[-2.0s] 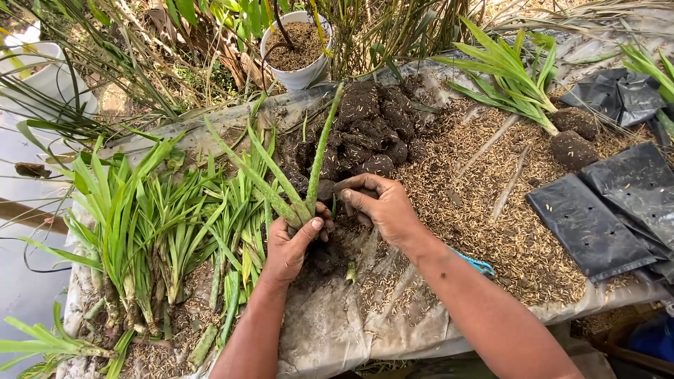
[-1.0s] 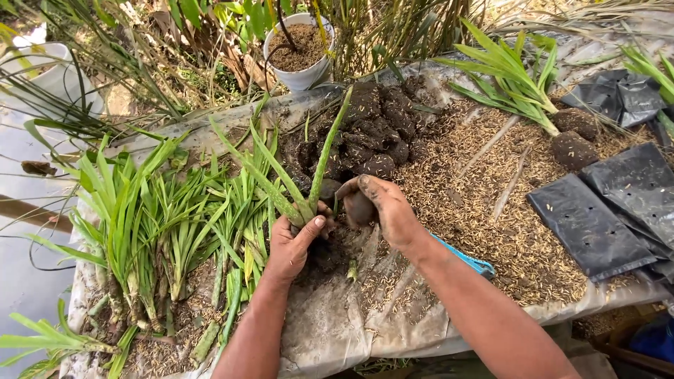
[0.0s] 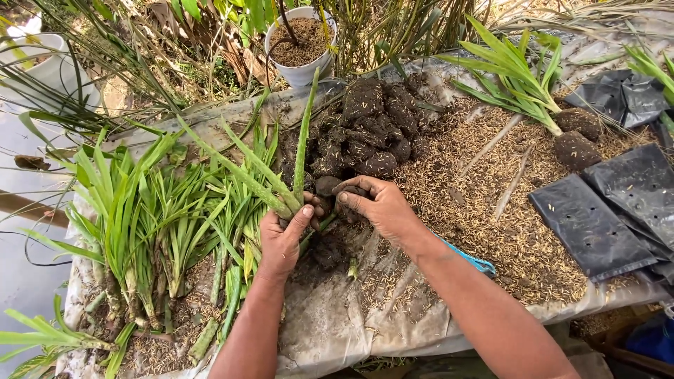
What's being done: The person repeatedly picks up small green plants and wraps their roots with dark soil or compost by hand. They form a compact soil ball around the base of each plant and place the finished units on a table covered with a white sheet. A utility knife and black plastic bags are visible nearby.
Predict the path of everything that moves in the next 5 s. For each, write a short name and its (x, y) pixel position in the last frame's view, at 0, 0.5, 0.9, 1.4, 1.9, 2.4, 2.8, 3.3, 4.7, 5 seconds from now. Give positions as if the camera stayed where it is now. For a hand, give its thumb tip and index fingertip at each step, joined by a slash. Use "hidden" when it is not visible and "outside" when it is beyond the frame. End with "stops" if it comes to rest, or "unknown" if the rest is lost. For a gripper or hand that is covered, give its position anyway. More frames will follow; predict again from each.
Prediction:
lump of dark soil: (351, 200) (345, 192) (347, 191) (353, 197) (327, 201) (316, 209) (312, 212) (310, 215) (305, 216) (303, 217)
left hand: (312, 207)/(314, 199) (309, 205)/(311, 196) (310, 205)/(311, 197) (312, 206)/(314, 198) (304, 200)/(303, 189) (307, 200)/(307, 189) (300, 203)/(303, 196) (297, 204)/(299, 193) (290, 204)/(304, 190) (326, 219)/(316, 194)
right hand: (342, 195)/(339, 188) (337, 208)/(341, 178) (340, 200)/(339, 180) (346, 200)/(343, 189) (330, 221)/(333, 188) (318, 221)/(322, 193) (324, 227)/(319, 198) (315, 229)/(312, 194) (319, 221)/(317, 202) (316, 221)/(316, 205)

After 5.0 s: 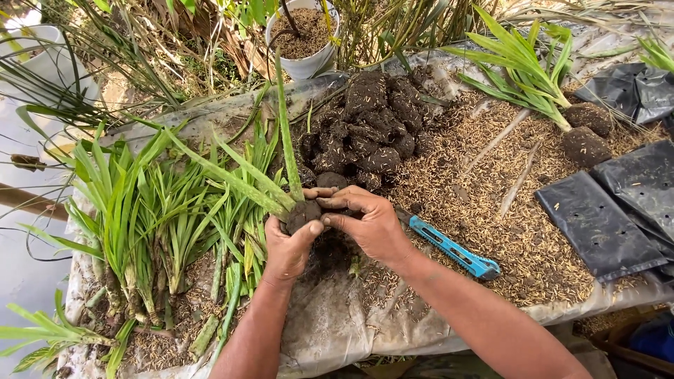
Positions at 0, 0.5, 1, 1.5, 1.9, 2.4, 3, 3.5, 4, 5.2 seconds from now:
aloe vera plant: (277, 183) (271, 180) (284, 182) (264, 184) (269, 179) (276, 174) (280, 179) (249, 179) (240, 175) (243, 174)
lump of dark soil: (303, 215) (298, 211) (303, 218) (298, 210) (308, 208) (312, 203) (304, 214) (272, 205) (262, 201) (262, 201)
left hand: (327, 217)/(317, 191) (304, 210)/(302, 200) (316, 216)/(315, 201) (312, 202)/(302, 190) (298, 203)/(298, 183) (307, 208)/(305, 178) (307, 216)/(300, 195) (291, 202)/(279, 188) (281, 194)/(267, 184) (285, 193)/(268, 185)
right hand: (317, 219)/(317, 203) (315, 229)/(319, 198) (313, 236)/(318, 186) (315, 229)/(310, 198) (308, 239)/(315, 190) (312, 232)/(322, 186) (315, 229)/(318, 200) (315, 263)/(319, 224) (324, 252)/(323, 206) (324, 255)/(324, 240)

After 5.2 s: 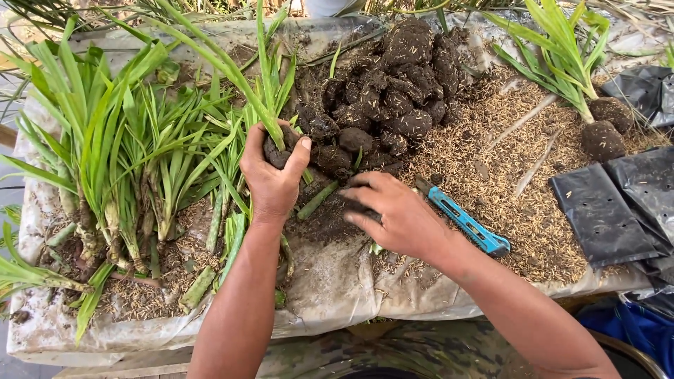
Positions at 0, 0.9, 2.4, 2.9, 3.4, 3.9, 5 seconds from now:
aloe vera plant: (263, 112) (276, 105) (251, 101) (251, 102) (250, 101) (249, 101) (245, 104)
lump of dark soil: (281, 147) (290, 150) (266, 140) (266, 141) (265, 141) (264, 141) (259, 141)
lump of dark soil: hidden (351, 213) (351, 213) (348, 213) (387, 214) (353, 187) (344, 211)
short pale green plant offcut: (376, 247) (258, 248) (179, 247) stops
left hand: (309, 142)/(290, 130) (321, 148)/(300, 133) (287, 130)/(265, 126) (291, 131)/(271, 126) (292, 131)/(271, 125) (290, 131)/(270, 123) (287, 128)/(266, 124)
right hand: (344, 215)/(343, 199) (278, 256)/(252, 239) (216, 249)/(171, 240) (352, 231)/(343, 190) (379, 180)/(369, 181) (360, 183)/(360, 157) (363, 238)/(361, 216)

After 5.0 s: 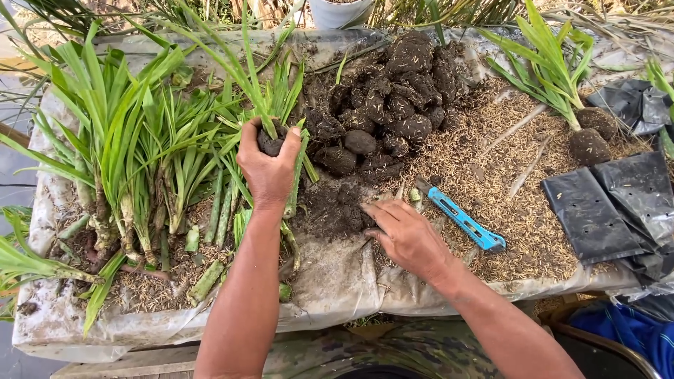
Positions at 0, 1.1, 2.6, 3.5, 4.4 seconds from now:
lump of dark soil: (350, 208) (356, 209) (350, 204) (360, 203) (403, 199)
right hand: (367, 236)/(365, 214) (364, 210)/(360, 198) (377, 198)/(345, 190) (362, 223)/(364, 197) (403, 187)/(390, 171)

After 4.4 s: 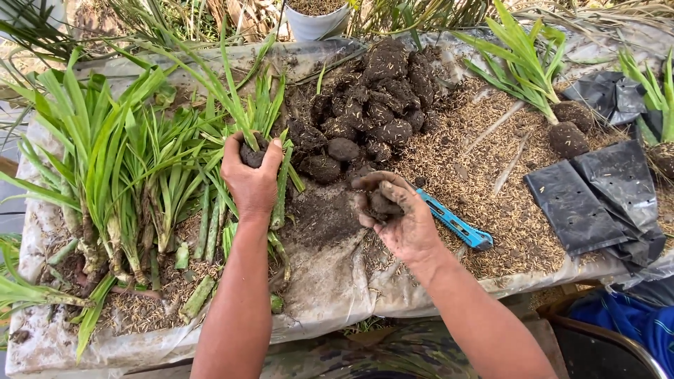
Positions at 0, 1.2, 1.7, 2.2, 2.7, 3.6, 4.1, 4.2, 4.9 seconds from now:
lump of dark soil: (384, 203) (386, 215) (388, 206) (387, 219) (379, 206) (389, 209) (372, 204) (372, 200) (382, 220)
right hand: (385, 191)/(372, 176) (377, 186)/(384, 222) (386, 179)/(371, 191) (388, 178)/(381, 218) (370, 197)/(366, 182) (389, 176)/(376, 194) (372, 190)/(360, 174) (372, 190)/(364, 179) (370, 183)/(377, 222)

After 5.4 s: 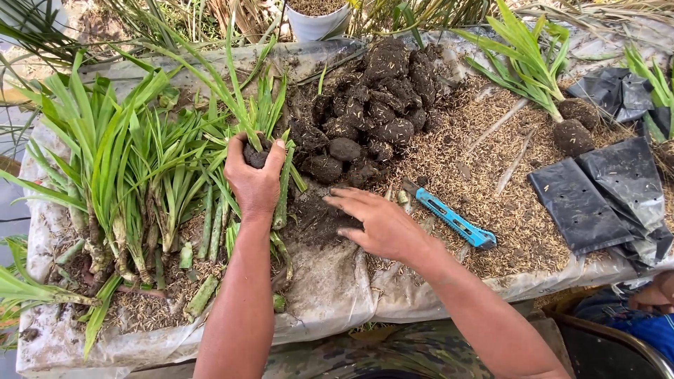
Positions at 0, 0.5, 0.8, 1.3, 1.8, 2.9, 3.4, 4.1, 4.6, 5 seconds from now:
aloe vera plant: (245, 116) (254, 119) (276, 125) (296, 131) (295, 140) (311, 138) (315, 138) (288, 136) (299, 138) (303, 144)
lump of dark soil: (257, 153) (266, 156) (293, 163) (310, 165) (311, 176) (324, 175) (318, 174) (310, 172) (321, 166) (323, 178)
lump of dark soil: (345, 218) (355, 178) (328, 170) (333, 173) (324, 184) (331, 188) (326, 188) (320, 187) (329, 185) (337, 183)
left hand: (284, 142)/(264, 138) (291, 147)/(277, 140) (319, 156)/(304, 147) (324, 168)/(319, 141) (288, 165)/(315, 151) (302, 161)/(323, 157) (305, 164)/(321, 158) (288, 159)/(312, 157) (298, 159)/(318, 157) (293, 159)/(315, 162)
right hand: (340, 231)/(328, 200) (335, 187)/(334, 155) (316, 190)/(319, 144) (325, 189)/(326, 151) (333, 182)/(330, 156) (332, 179)/(329, 165) (331, 180)/(328, 171) (327, 190)/(317, 178) (327, 190)/(314, 180) (333, 183)/(332, 156)

